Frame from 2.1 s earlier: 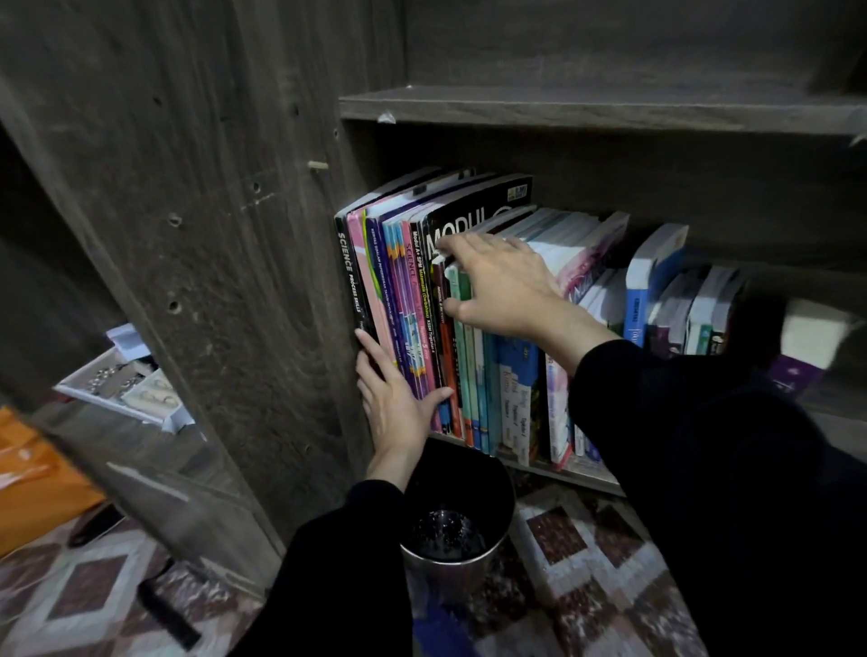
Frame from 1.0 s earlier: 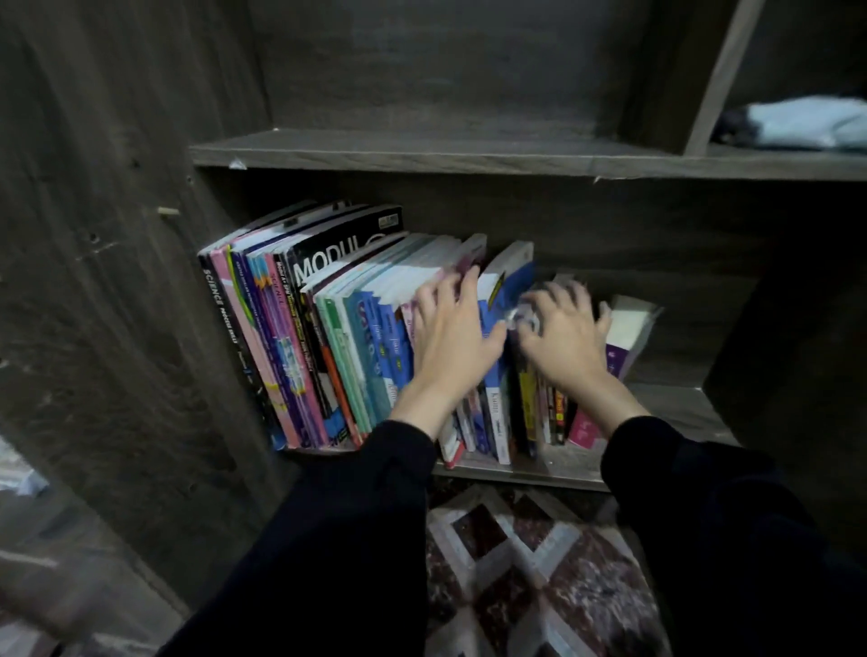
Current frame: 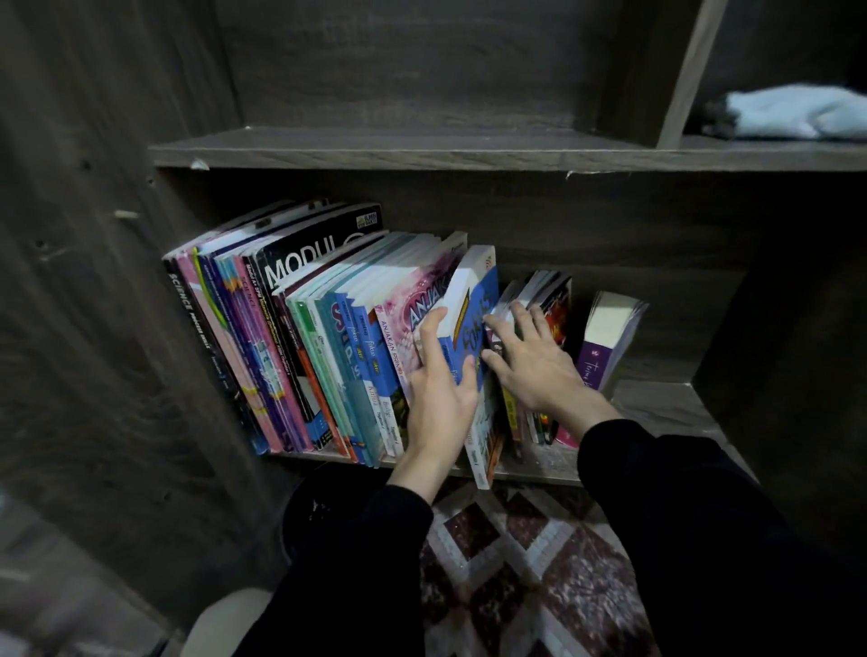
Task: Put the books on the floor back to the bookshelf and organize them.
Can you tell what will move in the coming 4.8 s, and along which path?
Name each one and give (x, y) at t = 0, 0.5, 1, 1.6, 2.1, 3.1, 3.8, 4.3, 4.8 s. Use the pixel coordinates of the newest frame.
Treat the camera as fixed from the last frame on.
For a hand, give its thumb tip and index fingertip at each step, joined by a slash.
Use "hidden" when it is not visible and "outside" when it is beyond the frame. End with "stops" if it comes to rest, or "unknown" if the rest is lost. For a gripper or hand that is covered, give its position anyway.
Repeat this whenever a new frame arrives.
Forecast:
blue and white Fokus Kimia book: (474, 359) (341, 450) (246, 425) (324, 411) (332, 416) (402, 360) stops
pink Anjakan Prima book: (404, 339) (404, 339) (407, 377) (438, 357) (444, 364) (432, 366) (416, 361) stops
left hand: (473, 354)/(448, 307) (341, 338)/(318, 279) (259, 301)/(222, 222) (318, 286)/(298, 198) (315, 292)/(296, 229) (423, 432)/(363, 376) (459, 443)/(383, 405) (448, 388)/(373, 389) (433, 389)/(370, 378)
right hand: (484, 345)/(489, 308) (472, 340)/(473, 308) (412, 337)/(373, 273) (457, 338)/(429, 289) (472, 343)/(440, 292) (451, 351)/(421, 286) (434, 347)/(414, 274) (540, 362)/(534, 359) (519, 349)/(515, 346)

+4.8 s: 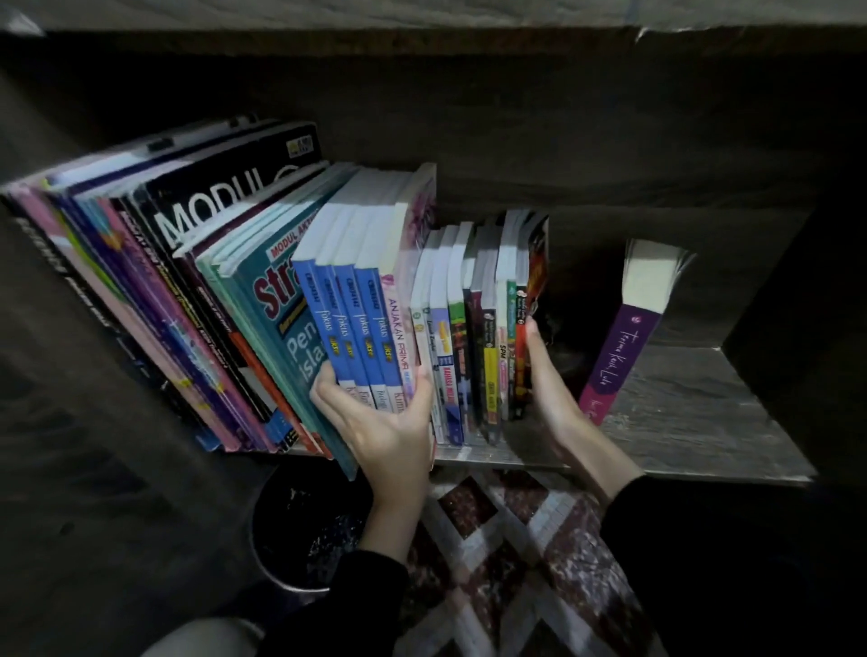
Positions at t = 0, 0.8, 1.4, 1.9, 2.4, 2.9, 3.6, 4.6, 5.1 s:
black Hot Tips book: (244, 345) (244, 345) (244, 345) (244, 345) (244, 345) (244, 345) (245, 308) (215, 442) outside
left hand: (423, 370)/(341, 357) (422, 389)/(295, 367) (406, 432)/(295, 376) (349, 375)/(246, 338) (290, 423)/(244, 371) (234, 360)/(189, 295) (231, 329)/(198, 240) (174, 394)/(128, 299) (143, 455)/(104, 290)
right hand: (533, 316)/(523, 310) (421, 421)/(524, 337) (399, 456)/(498, 371) (359, 409)/(394, 330) (340, 483)/(345, 422) (232, 305)/(199, 236) (264, 315)/(244, 247) (293, 248)/(233, 192) (417, 300)/(394, 269)

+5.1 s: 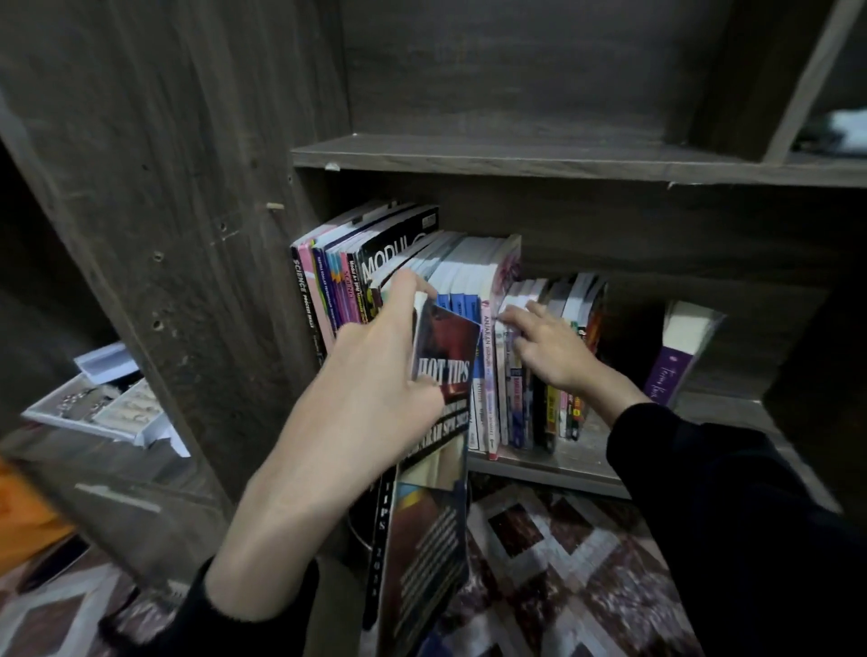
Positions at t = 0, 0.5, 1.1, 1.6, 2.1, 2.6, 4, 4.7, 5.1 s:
black Hot Tips book: (427, 474) (512, 428) (531, 336) (520, 345) (497, 381) stops
white and green Ace Ahead book: hidden hidden hidden hidden hidden (372, 318) (375, 377) (375, 457) (474, 447)
left hand: (431, 368)/(449, 298) (497, 328)/(511, 261) (523, 316)/(520, 270) (512, 349)/(494, 294) (498, 323)/(483, 267) (363, 323)/(354, 282) (357, 324)/(340, 293) (386, 347)/(395, 263) (483, 339)/(514, 260)
right hand: (512, 329)/(495, 307) (524, 353)/(517, 316) (536, 355)/(528, 317) (535, 356)/(527, 315) (509, 351)/(498, 312) (489, 294)/(481, 273) (406, 323)/(380, 279) (444, 304)/(407, 268) (501, 360)/(498, 311)

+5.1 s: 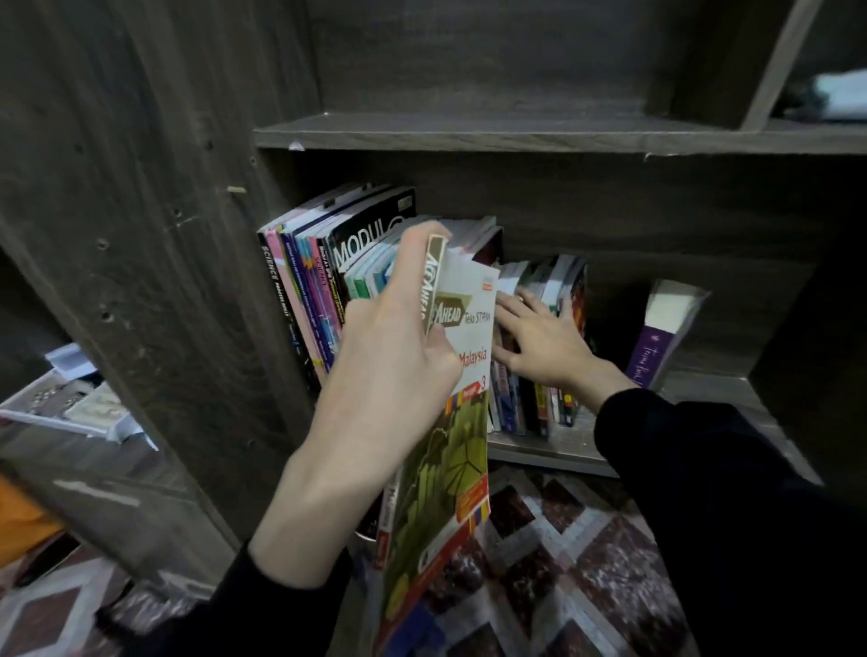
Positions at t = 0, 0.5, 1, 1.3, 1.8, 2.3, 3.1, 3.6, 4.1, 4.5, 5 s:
white and green Ace Ahead book: (440, 433) (461, 384) (500, 325) (498, 338) (476, 350) stops
thick purple novel: (653, 350) (653, 350) (653, 350) (653, 350) (653, 350) (663, 336) (583, 350) (576, 342) stops
left hand: (446, 322)/(471, 238) (471, 279)/(489, 203) (499, 302)/(490, 251) (512, 314)/(496, 268) (486, 346)/(458, 254) (489, 342)/(449, 259) (484, 344)/(451, 263) (479, 400)/(421, 360) (449, 378)/(379, 325) (425, 384)/(352, 332) (422, 349)/(384, 303)
right hand: (481, 344)/(478, 294) (514, 342)/(508, 304) (516, 342)/(508, 304) (509, 339)/(500, 300) (495, 338)/(484, 298) (620, 322)/(656, 296) (601, 340)/(592, 340) (596, 397)/(597, 391) (420, 451)/(447, 406) (433, 402)/(446, 380) (438, 381)/(450, 385)

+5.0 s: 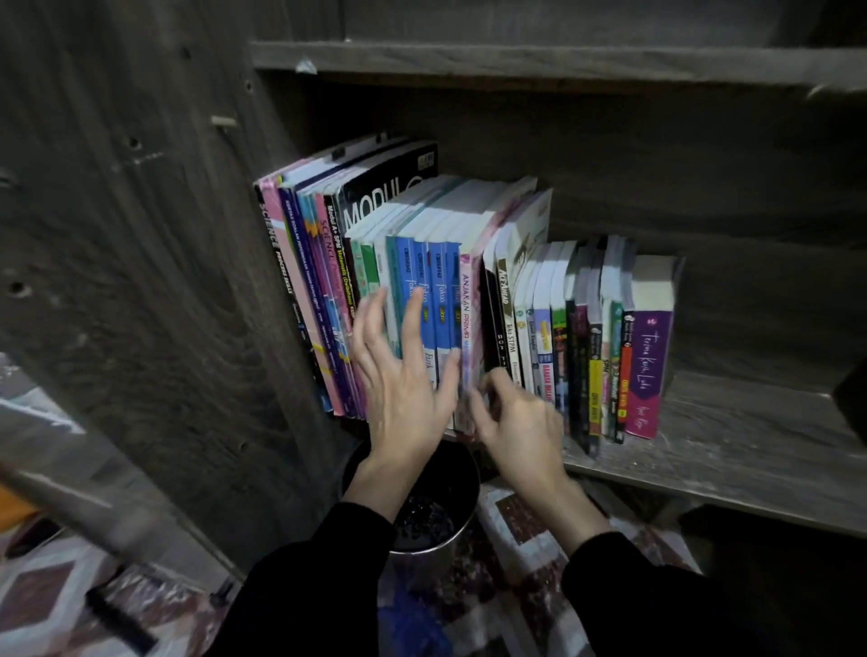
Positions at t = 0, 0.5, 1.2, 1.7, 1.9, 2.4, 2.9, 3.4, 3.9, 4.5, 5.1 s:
pink Anjakan Prima book: (470, 332) (476, 350) (421, 443) (344, 518) (336, 531) (345, 511) (336, 400) (380, 357) (400, 377) (408, 350) (405, 337)
left hand: (454, 343)/(412, 284) (462, 297)/(459, 244) (404, 346)/(400, 261) (325, 389)/(315, 296) (320, 386)/(304, 289) (316, 344)/(315, 221) (286, 218)/(284, 61) (361, 200)/(367, 66) (381, 331)/(370, 269) (395, 319)/(356, 247) (452, 448)/(389, 393)
right hand: (471, 382)/(483, 387) (486, 287)/(483, 229) (489, 280)/(483, 234) (433, 264)/(409, 221) (451, 270)/(422, 224) (470, 280)/(443, 232) (472, 281)/(447, 230) (472, 283)/(446, 232) (464, 285)/(438, 235) (457, 291)/(434, 236) (458, 291)/(436, 235)

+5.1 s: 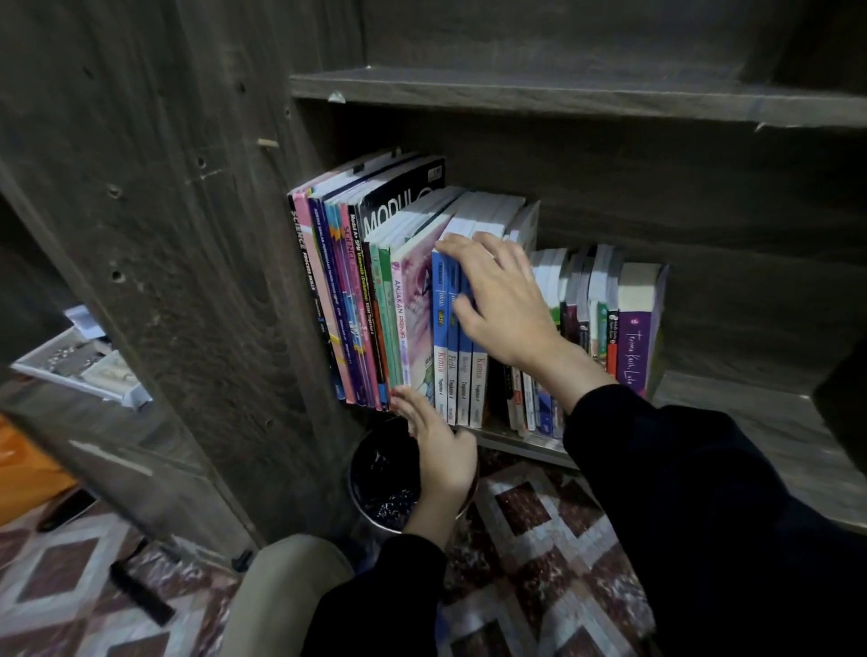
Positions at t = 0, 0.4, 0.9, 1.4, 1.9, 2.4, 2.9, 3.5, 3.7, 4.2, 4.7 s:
pink Anjakan Prima book: (413, 332) (422, 328) (423, 335) (423, 335) (423, 335) (423, 335) (418, 327) (410, 347) (410, 351) (403, 370) (381, 409)
left hand: (453, 433)/(398, 383) (487, 403)/(410, 376) (409, 281)/(415, 209) (406, 281)/(411, 233) (401, 253)/(424, 226) (412, 229)/(419, 219) (408, 302)/(400, 237) (401, 312)/(381, 303) (409, 312)/(387, 289) (391, 355)/(381, 345) (359, 404)/(370, 345)
right hand: (461, 290)/(443, 242) (459, 290)/(441, 239) (434, 292)/(429, 232) (436, 289)/(430, 244) (412, 288)/(428, 250) (419, 289)/(432, 251) (461, 300)/(451, 243) (448, 294)/(437, 245) (407, 240)/(425, 248) (387, 246)/(424, 237) (390, 235)/(420, 232)

